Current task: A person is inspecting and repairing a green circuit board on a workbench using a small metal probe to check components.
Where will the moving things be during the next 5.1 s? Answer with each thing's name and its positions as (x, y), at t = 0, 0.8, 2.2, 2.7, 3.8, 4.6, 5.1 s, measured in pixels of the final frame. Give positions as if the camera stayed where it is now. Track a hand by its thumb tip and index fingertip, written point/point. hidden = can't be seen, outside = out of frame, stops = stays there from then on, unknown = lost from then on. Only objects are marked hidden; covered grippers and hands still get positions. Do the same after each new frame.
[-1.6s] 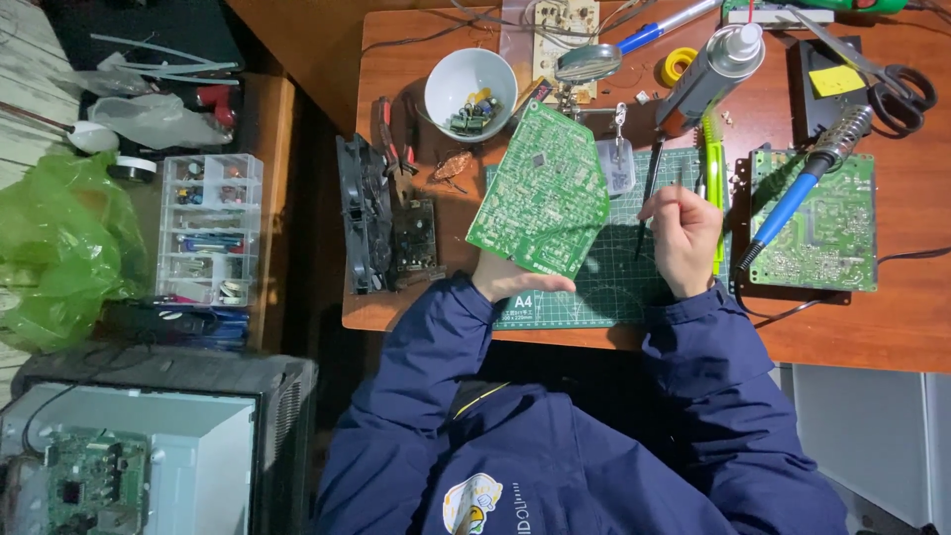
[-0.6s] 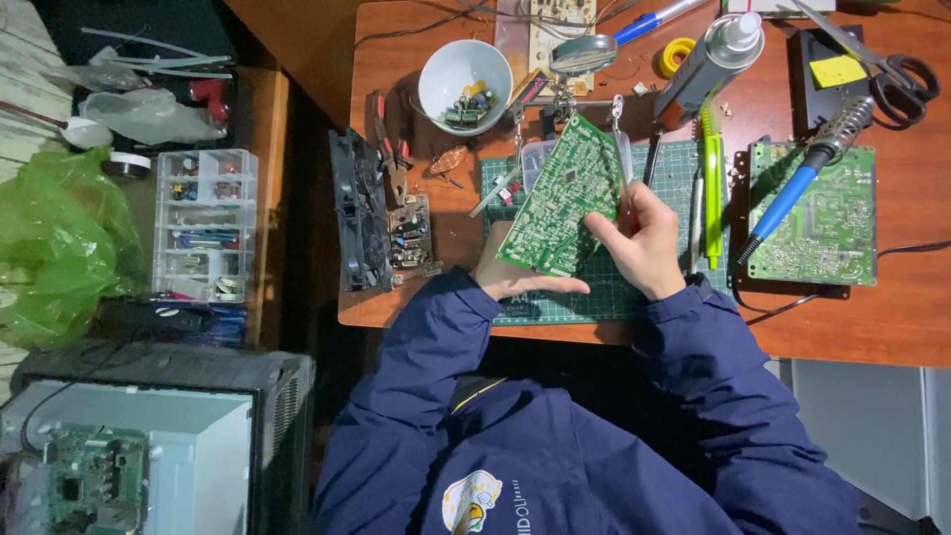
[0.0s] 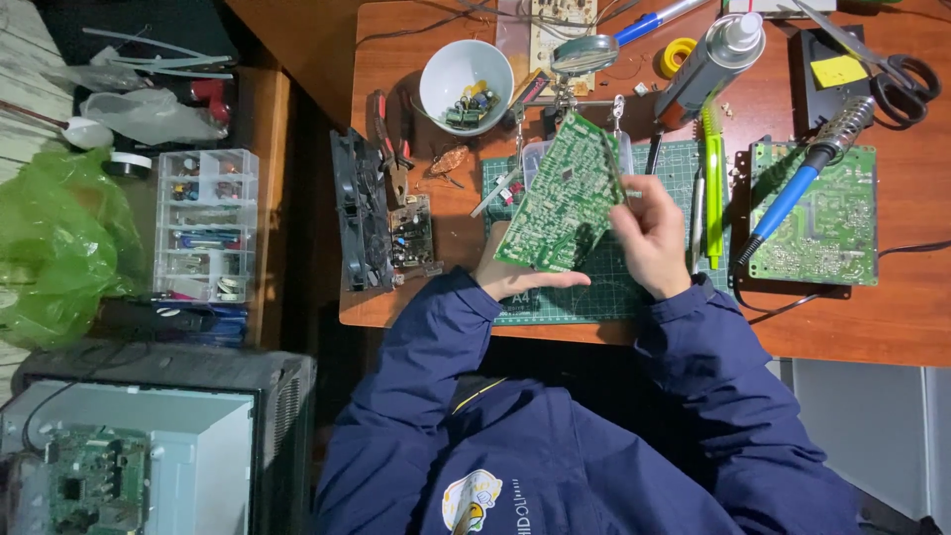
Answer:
green circuit board with an angled edge: (563, 193) (519, 169) (529, 178) stops
small metal probe with red handle: (618, 175) (590, 197) stops
left hand: (516, 225)/(570, 243) (511, 229)/(549, 205) (567, 270)/(544, 207) (567, 267)/(548, 212) (571, 260)/(552, 228) stops
right hand: (613, 206)/(611, 194) (611, 210)/(602, 213) (618, 201)/(609, 200) stops

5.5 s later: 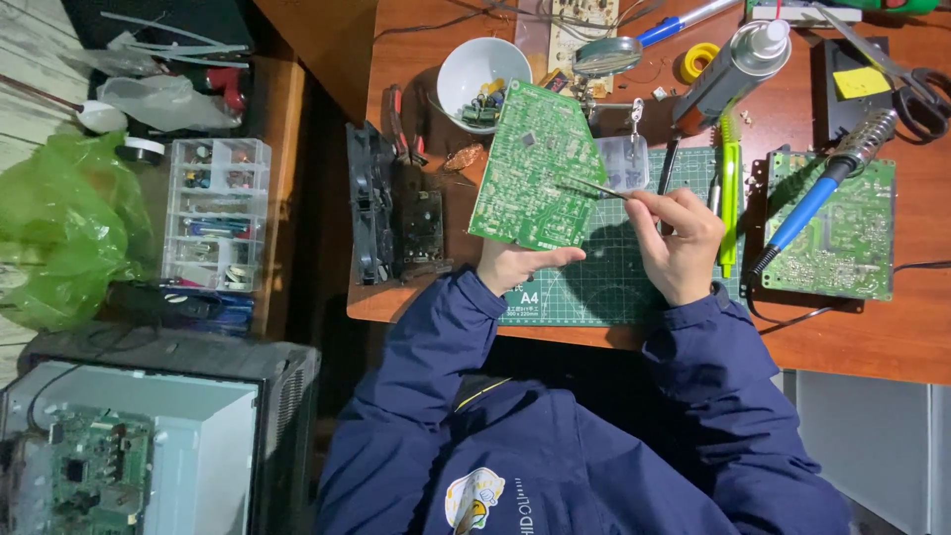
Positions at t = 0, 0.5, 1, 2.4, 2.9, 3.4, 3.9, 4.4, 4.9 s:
green circuit board with an angled edge: (536, 169) (540, 171) (549, 175) (571, 184) (534, 164) (531, 162) (529, 161) (532, 164) (546, 169)
small metal probe with red handle: (611, 192) (597, 202) (600, 204) (650, 186) (611, 200) (616, 194) (616, 191) (612, 193) (625, 184)
left hand: (573, 259)/(553, 209) (577, 259)/(562, 222) (588, 254)/(565, 211) (584, 268)/(577, 215) (573, 237)/(542, 188) (570, 235)/(542, 191) (562, 230)/(542, 193) (566, 232)/(544, 194) (570, 225)/(570, 204)

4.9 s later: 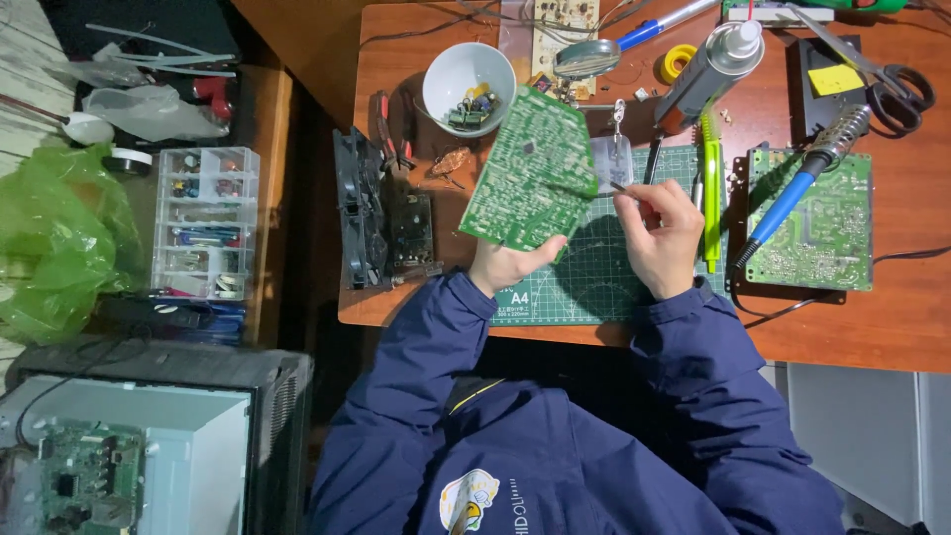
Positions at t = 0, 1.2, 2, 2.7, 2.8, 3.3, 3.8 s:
green circuit board with an angled edge: (532, 171) (517, 168) stops
left hand: (557, 225)/(556, 205) (563, 239)/(528, 205) (563, 229)/(542, 208) (553, 221)/(542, 195) (560, 232)/(543, 204) (560, 244)/(531, 201) (566, 242)/(537, 199)

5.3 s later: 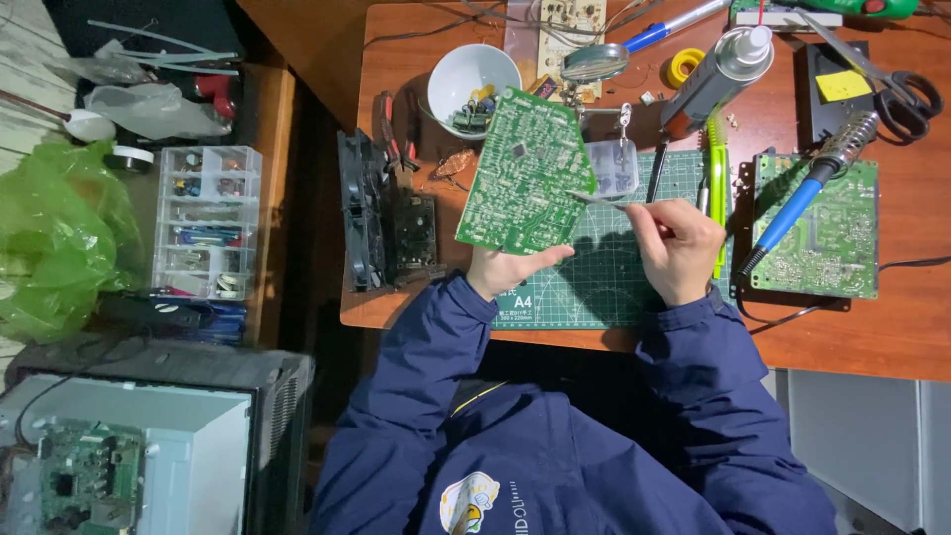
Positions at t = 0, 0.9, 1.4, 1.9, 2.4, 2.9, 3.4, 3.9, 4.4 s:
left hand: (572, 251)/(545, 213) (576, 255)/(551, 218) (575, 249)/(543, 206) (573, 255)/(550, 213) (581, 258)/(553, 207) (583, 257)/(554, 210) (576, 263)/(554, 209) (573, 261)/(553, 211) (571, 253)/(564, 216)

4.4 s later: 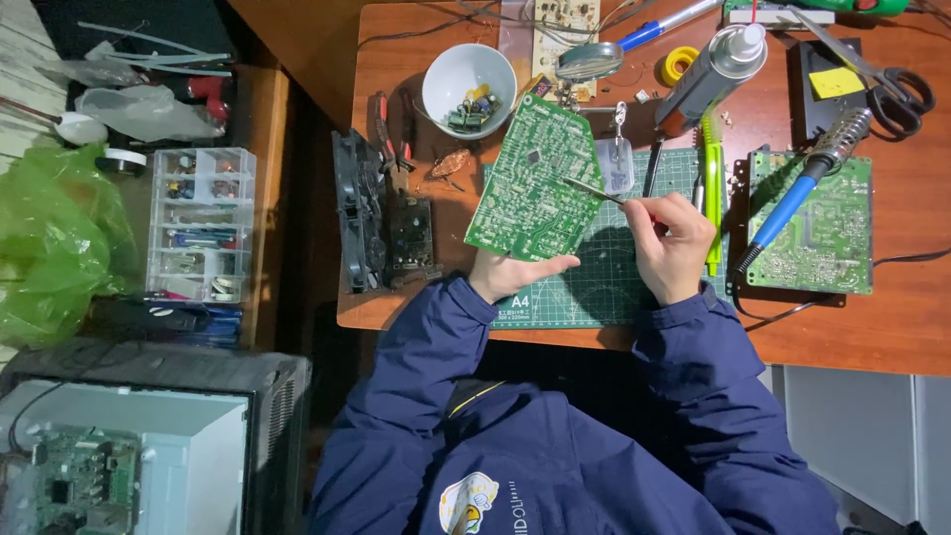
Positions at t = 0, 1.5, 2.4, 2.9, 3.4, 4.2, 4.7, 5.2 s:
left hand: (568, 253)/(560, 215) (574, 255)/(539, 202) (589, 247)/(557, 213) (587, 252)/(553, 209) (580, 258)/(547, 209) (587, 249)/(555, 215) (583, 258)/(546, 204) (583, 253)/(552, 216)

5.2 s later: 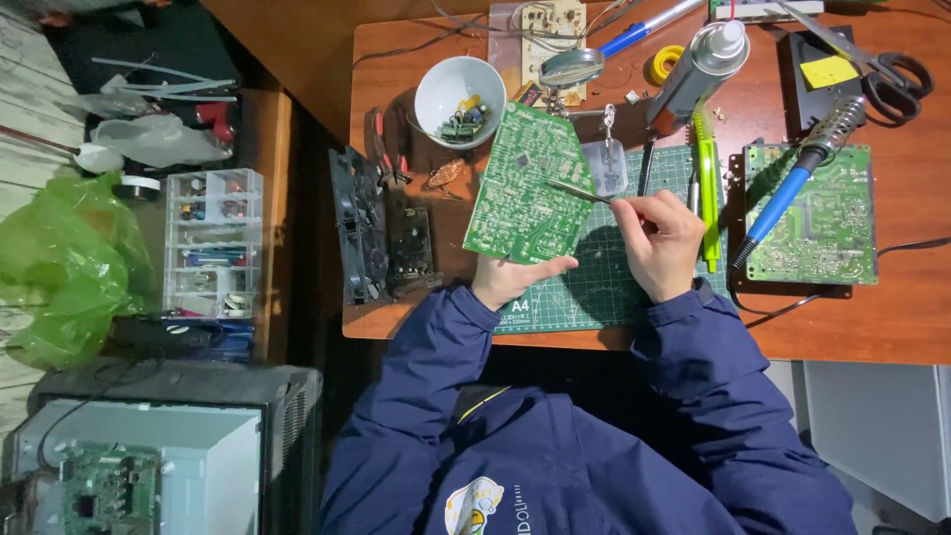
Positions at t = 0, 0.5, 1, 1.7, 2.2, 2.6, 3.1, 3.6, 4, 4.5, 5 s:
green circuit board with an angled edge: (529, 186) (510, 179) (517, 184) (524, 186) (525, 186) (519, 188) (521, 188) stops
left hand: (575, 256)/(543, 220) (562, 248)/(512, 198) (568, 249)/(537, 217) (563, 240)/(531, 207) (567, 244)/(536, 205) (554, 237)/(523, 191) (549, 242)/(527, 199) (564, 264)/(528, 201) (573, 262)/(528, 195) (527, 238)/(534, 197) (507, 220)/(542, 214)

